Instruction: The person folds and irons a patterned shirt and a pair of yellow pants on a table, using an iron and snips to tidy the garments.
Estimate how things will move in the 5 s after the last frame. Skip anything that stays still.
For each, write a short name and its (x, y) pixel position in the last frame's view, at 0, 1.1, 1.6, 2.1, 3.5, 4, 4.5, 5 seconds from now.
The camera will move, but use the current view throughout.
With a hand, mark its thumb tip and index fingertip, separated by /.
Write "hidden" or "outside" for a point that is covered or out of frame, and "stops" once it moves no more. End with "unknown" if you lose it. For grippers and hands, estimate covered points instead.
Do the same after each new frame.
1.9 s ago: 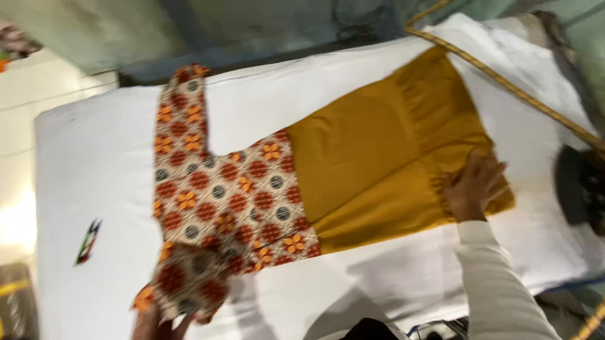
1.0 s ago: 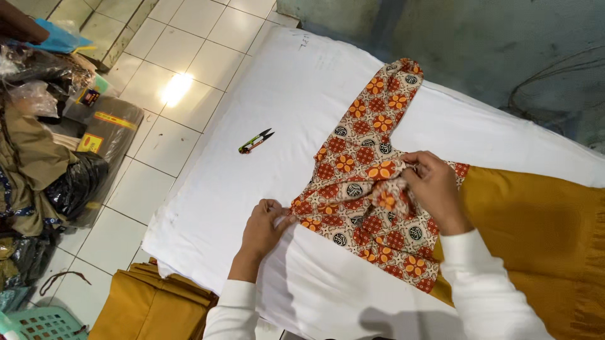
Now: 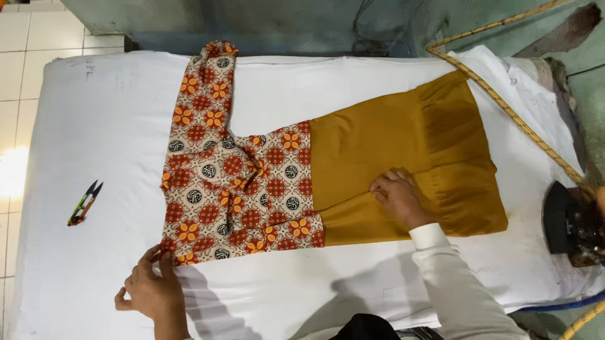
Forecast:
mustard dress with patterned top: (321, 184) (334, 176) (327, 177) (319, 180) (314, 182) (318, 180) (324, 178) (331, 201)
left hand: (165, 253)/(159, 252) (345, 232)/(328, 202) (381, 231)/(376, 196) (215, 241)/(188, 226) (172, 254)/(174, 245) (161, 219)/(165, 218) (168, 174)/(165, 160) (160, 178)/(167, 174)
right hand: (376, 193)/(374, 191) (492, 164)/(492, 151) (388, 201)/(386, 201) (435, 243)/(431, 241) (334, 226)/(314, 220) (348, 181)/(336, 178) (405, 104)/(384, 86) (451, 198)/(439, 175)

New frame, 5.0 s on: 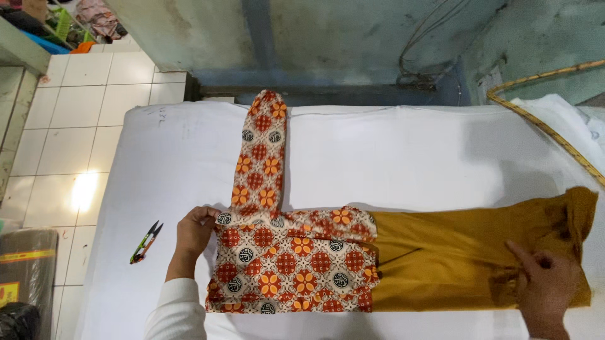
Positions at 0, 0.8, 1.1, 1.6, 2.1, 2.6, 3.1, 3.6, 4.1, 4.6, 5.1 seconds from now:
mustard dress with patterned top: (383, 260) (376, 249) (368, 256) (382, 264) (381, 265) (392, 263) (387, 252) (399, 261) (401, 260) (408, 264) (411, 266)
left hand: (213, 219)/(220, 216) (213, 220)/(223, 220) (212, 223)/(224, 217) (233, 220)/(237, 209) (228, 225)/(230, 219) (278, 226)/(275, 208) (407, 276)/(406, 263) (499, 295)/(486, 269) (498, 290)/(521, 278) (512, 329)/(531, 285) outside/(474, 311)
right hand: (523, 269)/(509, 241) (282, 162)/(291, 150) (286, 291)/(274, 285) (346, 211)/(347, 201) (342, 230)/(340, 220) (562, 247)/(561, 248) (580, 310)/(580, 307) (590, 301)/(585, 287) (589, 286)/(586, 287) (544, 239)/(556, 216) (497, 269)/(502, 241)

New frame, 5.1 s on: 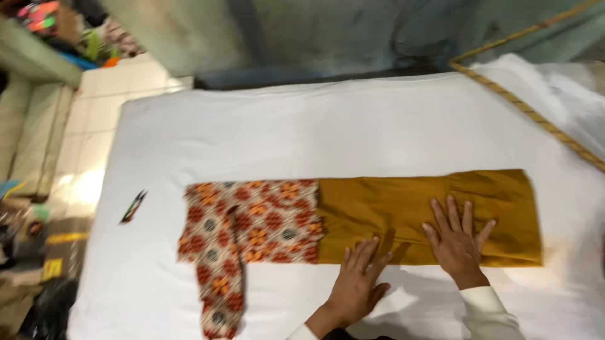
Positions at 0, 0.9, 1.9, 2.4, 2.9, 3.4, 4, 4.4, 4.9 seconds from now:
mustard dress with patterned top: (345, 219) (305, 226) (335, 214) (333, 218) (332, 217) (336, 220) (343, 216) (335, 223) (340, 219)
left hand: (387, 283)/(389, 252) (167, 208)/(180, 195) (207, 201)/(205, 190) (267, 192)/(259, 176) (439, 213)/(424, 181) (451, 230)/(452, 202) (458, 231)/(454, 204) (460, 233)/(455, 204) (427, 228)/(413, 195)
right hand: (428, 220)/(438, 196) (217, 330)/(207, 324) (288, 226)/(302, 199) (514, 223)/(526, 214) (503, 216)/(520, 215) (445, 228)/(447, 226) (540, 286)/(566, 296) (476, 229)/(479, 230) (499, 228)/(517, 226)

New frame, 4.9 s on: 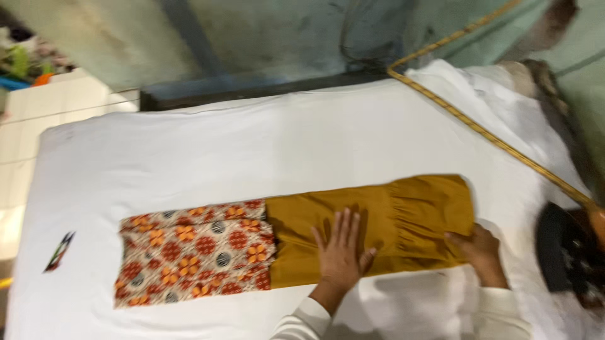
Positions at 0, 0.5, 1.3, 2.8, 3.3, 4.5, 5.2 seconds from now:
mustard dress with patterned top: (293, 241) (282, 248) (228, 253) (232, 250) (229, 249) (160, 255) (147, 264)
left hand: (374, 246)/(358, 214) (354, 261)/(343, 223) (220, 252)/(216, 229) (252, 235)/(229, 208) (248, 234)/(228, 208) (221, 303)/(227, 291) (103, 297)/(86, 290)
right hand: (444, 233)/(461, 228) (396, 235)/(401, 198) (293, 248)/(297, 220) (306, 218)/(311, 197) (331, 236)/(348, 233) (101, 269)/(118, 224) (206, 234)/(207, 218)

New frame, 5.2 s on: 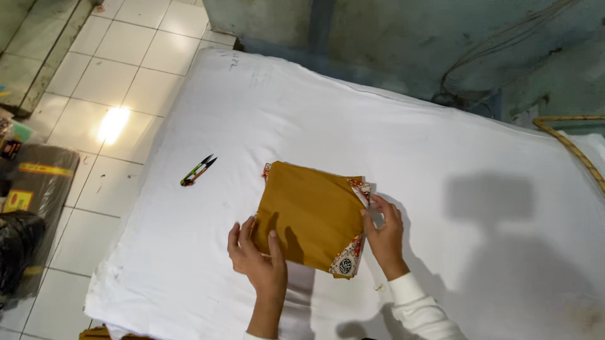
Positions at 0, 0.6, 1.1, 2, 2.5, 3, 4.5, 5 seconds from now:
mustard dress with patterned top: (310, 219) (313, 219) (322, 215) (324, 219) (324, 218) (334, 216) (334, 208) (334, 208)
left hand: (271, 235)/(253, 221) (367, 184)/(364, 178) (365, 186)/(356, 184) (365, 203)/(353, 194) (367, 204)/(352, 182) (358, 242)/(352, 229) unknown
right hand: (365, 211)/(371, 196) (373, 215)/(371, 204) (367, 234)/(366, 232) (388, 209)/(381, 193) (371, 201)/(365, 179) (389, 218)/(390, 204) outside outside

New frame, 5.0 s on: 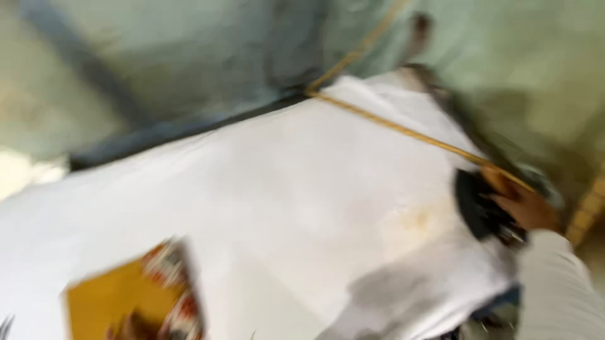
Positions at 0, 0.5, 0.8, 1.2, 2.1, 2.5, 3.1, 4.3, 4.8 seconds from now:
mustard dress with patterned top: (132, 302) (132, 302) (132, 302) (127, 322) (125, 320) (128, 314) (125, 339) (137, 319) (133, 324)
black iron with wooden handle: (489, 201) (391, 225) (229, 268) (185, 266) (199, 324) (149, 324) (113, 299) (320, 243) (320, 243)
left hand: (180, 307)/(145, 290) (148, 339)/(115, 326) outside outside outside outside outside (181, 290)/(182, 283) (162, 295)/(163, 283)
right hand: (495, 198)/(497, 184) (377, 234)/(387, 202) (192, 286)/(202, 248) (141, 279)/(148, 270) outside/(163, 339) outside/(112, 323) (64, 315)/(71, 304) (310, 235)/(317, 217) (195, 325)/(186, 302)

